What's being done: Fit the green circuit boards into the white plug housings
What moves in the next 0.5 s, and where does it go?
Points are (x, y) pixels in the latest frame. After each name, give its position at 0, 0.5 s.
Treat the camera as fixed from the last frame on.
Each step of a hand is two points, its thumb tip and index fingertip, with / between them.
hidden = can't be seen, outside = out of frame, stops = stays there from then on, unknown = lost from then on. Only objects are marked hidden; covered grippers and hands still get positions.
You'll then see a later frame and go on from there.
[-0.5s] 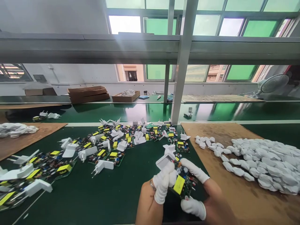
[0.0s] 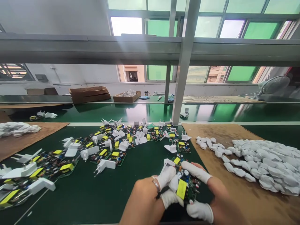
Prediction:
green circuit board with yellow transformer: (185, 184) (180, 178)
white plug housing: (167, 167) (167, 155)
left hand: (175, 180)/(175, 174) (160, 166)/(165, 160)
right hand: (188, 205)/(184, 166) (183, 191)/(182, 157)

